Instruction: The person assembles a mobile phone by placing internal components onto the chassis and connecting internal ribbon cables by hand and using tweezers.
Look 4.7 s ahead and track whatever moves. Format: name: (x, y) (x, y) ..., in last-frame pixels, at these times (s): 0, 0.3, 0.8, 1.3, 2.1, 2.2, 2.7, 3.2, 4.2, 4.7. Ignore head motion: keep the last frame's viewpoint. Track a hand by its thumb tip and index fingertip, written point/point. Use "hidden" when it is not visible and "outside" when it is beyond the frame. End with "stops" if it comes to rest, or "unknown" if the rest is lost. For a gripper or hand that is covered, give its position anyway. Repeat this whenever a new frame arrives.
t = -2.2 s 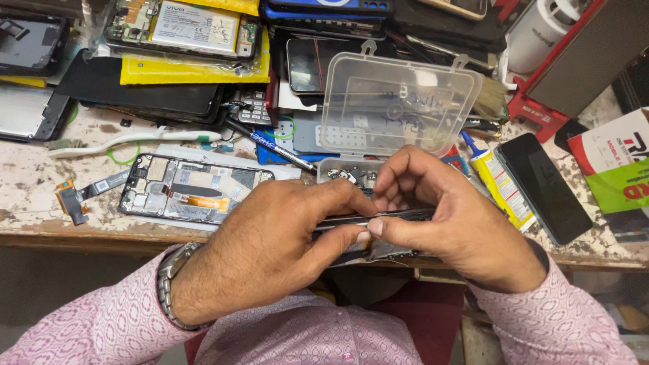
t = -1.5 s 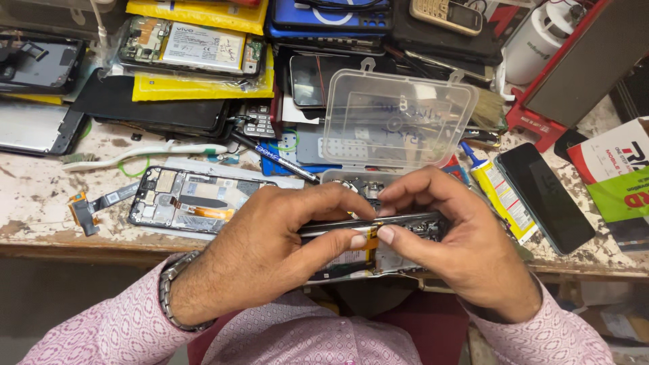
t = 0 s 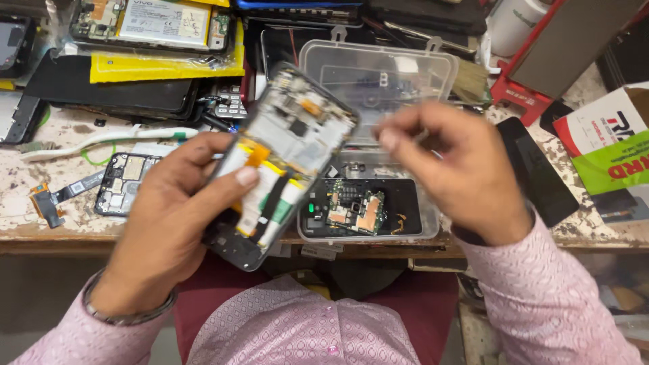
open phone chassis with battery and ribbon cables: (281, 167) (261, 169) (275, 178) (274, 174) (319, 142) (315, 141) (304, 150) (304, 146) (308, 149) (310, 156)
green motherboard with copper shields: (355, 210) (351, 199) (351, 198) (374, 179) (502, 65) (479, 78) (375, 79) (357, 100) (336, 108) (333, 112)
left hand: (249, 171)/(256, 150) (234, 179)/(237, 158) (255, 185)/(252, 164) (258, 184)/(251, 159) (290, 178)/(277, 132) (285, 178)/(277, 134) (286, 161)/(291, 120) (290, 160)/(288, 119) (300, 162)/(299, 124) (300, 167)/(309, 125)
right hand: (385, 140)/(379, 129) (371, 223)/(376, 183) (371, 218)/(381, 178) (397, 190)/(412, 172) (487, 118)/(527, 100) (471, 116)/(530, 79) (411, 113)/(426, 75) (404, 135)/(400, 93) (385, 137)/(379, 102) (380, 142)/(366, 100)

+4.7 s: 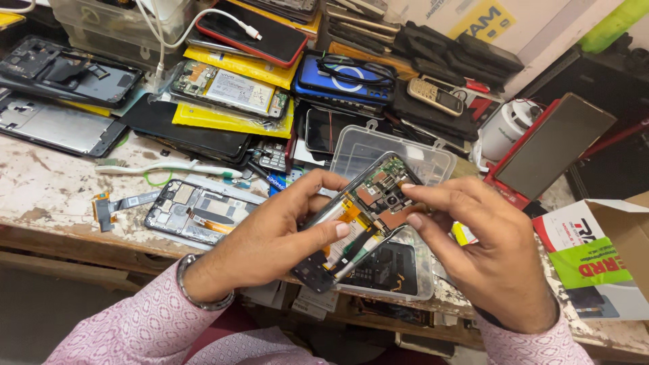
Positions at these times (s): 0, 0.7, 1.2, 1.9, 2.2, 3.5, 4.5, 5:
open phone chassis with battery and ribbon cables: (355, 221) (350, 238) (352, 240) (341, 240) (341, 243) (341, 243) (339, 249) (262, 214)
green motherboard with copper shields: (389, 194) (373, 201) (373, 209) (361, 204) (361, 205) (358, 202) (355, 210) (272, 169)
left hand: (348, 228)/(356, 196) (342, 221)/(350, 207) (341, 228)/(346, 170) (335, 222)/(341, 170) (337, 226)/(340, 173) (327, 218)/(330, 174) (323, 225)/(329, 182) (235, 193)/(230, 144)
right hand: (413, 221)/(408, 188) (411, 210)/(415, 193) (410, 216)/(416, 204) (369, 246)/(392, 197) (371, 249)/(388, 200) (376, 239)/(400, 212) (397, 232)/(405, 199) (492, 221)/(497, 209)

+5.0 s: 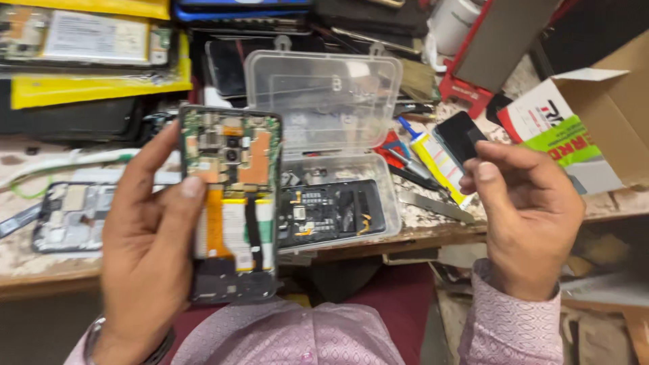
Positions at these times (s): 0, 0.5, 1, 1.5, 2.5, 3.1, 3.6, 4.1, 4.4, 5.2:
open phone chassis with battery and ribbon cables: (230, 205) (301, 225) (315, 227) (316, 229) (324, 218) stops
green motherboard with copper shields: (230, 152) (310, 176) (326, 179) (328, 180) (336, 172) stops
black curved tweezers: (418, 179) (418, 179) (446, 212) (476, 202) (432, 228) (418, 203) (408, 198) (484, 206) (445, 216) (348, 242)
left hand: (191, 189)/(172, 132) (273, 205)/(265, 154) (291, 202)/(289, 150) (292, 203)/(291, 153) (301, 199)/(296, 143) (310, 201)/(308, 142) (323, 215)/(309, 142) (322, 213)/(309, 142) (327, 213)/(316, 143) (328, 216)/(315, 142)
right hand: (483, 165)/(488, 150) (439, 211)/(444, 201) (437, 213)/(442, 201) (465, 197)/(468, 184) (430, 224)/(439, 208) (430, 199)/(421, 189) (421, 198)/(411, 187) (462, 187)/(463, 171) (348, 217)/(368, 159) (361, 225)/(358, 166)

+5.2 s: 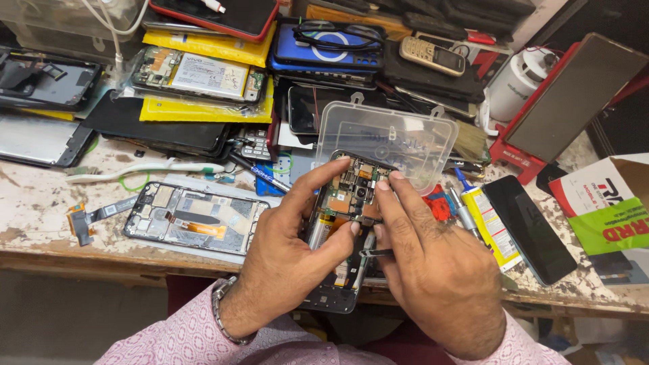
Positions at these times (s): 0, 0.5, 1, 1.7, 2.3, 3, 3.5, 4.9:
black curved tweezers: (379, 252) (406, 244) (467, 233) (438, 238) (440, 246) (436, 227) (437, 229) (446, 229)
left hand: (352, 230)/(344, 161) (348, 225)/(339, 155) (342, 220)/(330, 153) (344, 222)/(332, 156) (345, 221)/(331, 155) (344, 225)/(334, 159) (346, 223)/(334, 156) (348, 231)/(342, 169)
right hand: (381, 240)/(383, 185) (384, 232)/(413, 182) (519, 214)/(473, 220) (415, 235)/(428, 221) (421, 239)/(439, 225) (424, 223)/(443, 214) (426, 228)/(447, 223) (401, 213)/(407, 202)

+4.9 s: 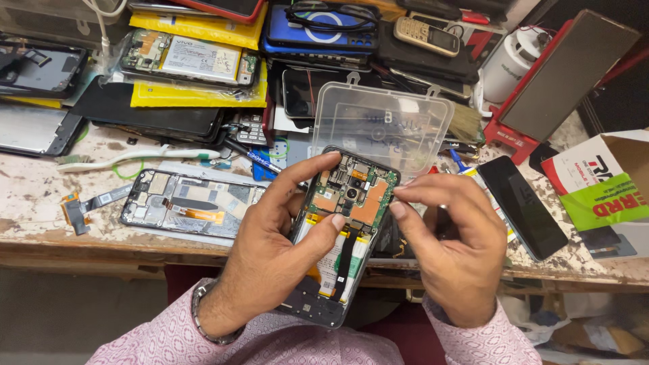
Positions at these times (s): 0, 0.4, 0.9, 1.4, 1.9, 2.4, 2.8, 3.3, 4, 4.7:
open phone chassis with battery and ribbon cables: (338, 236) (332, 239) (331, 245) (334, 238) (331, 228) (349, 225) (359, 226) (334, 247) stops
green motherboard with copper shields: (353, 192) (350, 192) (350, 195) (348, 189) (338, 180) (359, 194) (367, 198) (341, 190) (345, 193) (346, 194)
black curved tweezers: (443, 221) (428, 210) (444, 224) (484, 223) (443, 233) (414, 230) (402, 208) (516, 208) (468, 202) (455, 188)
left hand: (340, 224)/(334, 158) (335, 223)/(331, 159) (334, 224)/(331, 160) (332, 221)/(327, 156) (329, 213)/(310, 146) (352, 233)/(335, 179) (361, 236)/(346, 184) (330, 222)/(312, 154) (331, 225)/(316, 158) (339, 232)/(318, 158)
right hand: (397, 204)/(402, 193) (401, 215)/(404, 209) (422, 242)/(426, 235) (529, 210)/(473, 218) (385, 234)/(397, 214) (384, 222)/(393, 216) (393, 218)/(408, 213) (564, 189)/(490, 198) (458, 193)/(447, 182) (464, 176)/(439, 174)

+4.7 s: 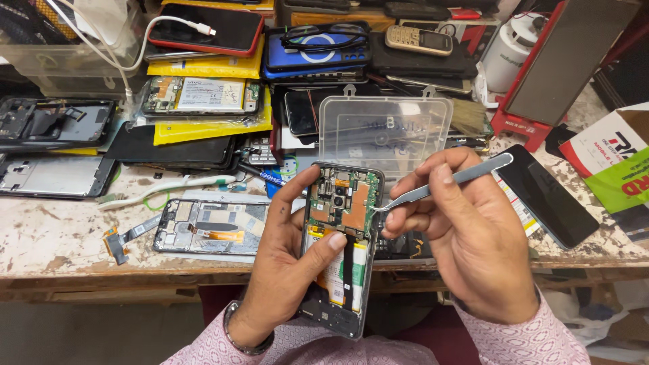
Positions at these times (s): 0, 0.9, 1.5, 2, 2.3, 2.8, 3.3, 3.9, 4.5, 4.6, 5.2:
open phone chassis with battery and ribbon cables: (337, 249) (337, 229) (335, 232) (334, 232) (337, 234) (338, 235) (333, 233) (343, 240) stops
green motherboard with copper shields: (343, 201) (322, 180) (322, 183) (322, 185) (325, 187) (334, 194) (329, 190) (345, 202) (344, 200) (350, 201) (350, 201)
black curved tweezers: (443, 182) (447, 235) (434, 253) (419, 265) (402, 265) (403, 265) (499, 235) (419, 203) (413, 201) (417, 201) (417, 205)
left hand: (340, 237)/(314, 171) (334, 221)/(283, 165) (336, 223)/(285, 167) (335, 225)/(283, 169) (337, 227)/(286, 171) (342, 232)/(295, 176) (333, 225)/(293, 170) (340, 238)/(306, 180) (324, 223)/(315, 179) (326, 225)/(317, 180) (331, 241)/(328, 193)
right hand: (449, 170)/(427, 171) (400, 230)/(430, 215) (390, 235)/(433, 229) (377, 238)/(406, 236) (381, 239)/(385, 242) (382, 237)/(390, 240) (507, 223)/(484, 202) (375, 209)/(370, 186) (371, 204)/(368, 190) (370, 205)/(371, 190) (373, 205)/(376, 190)

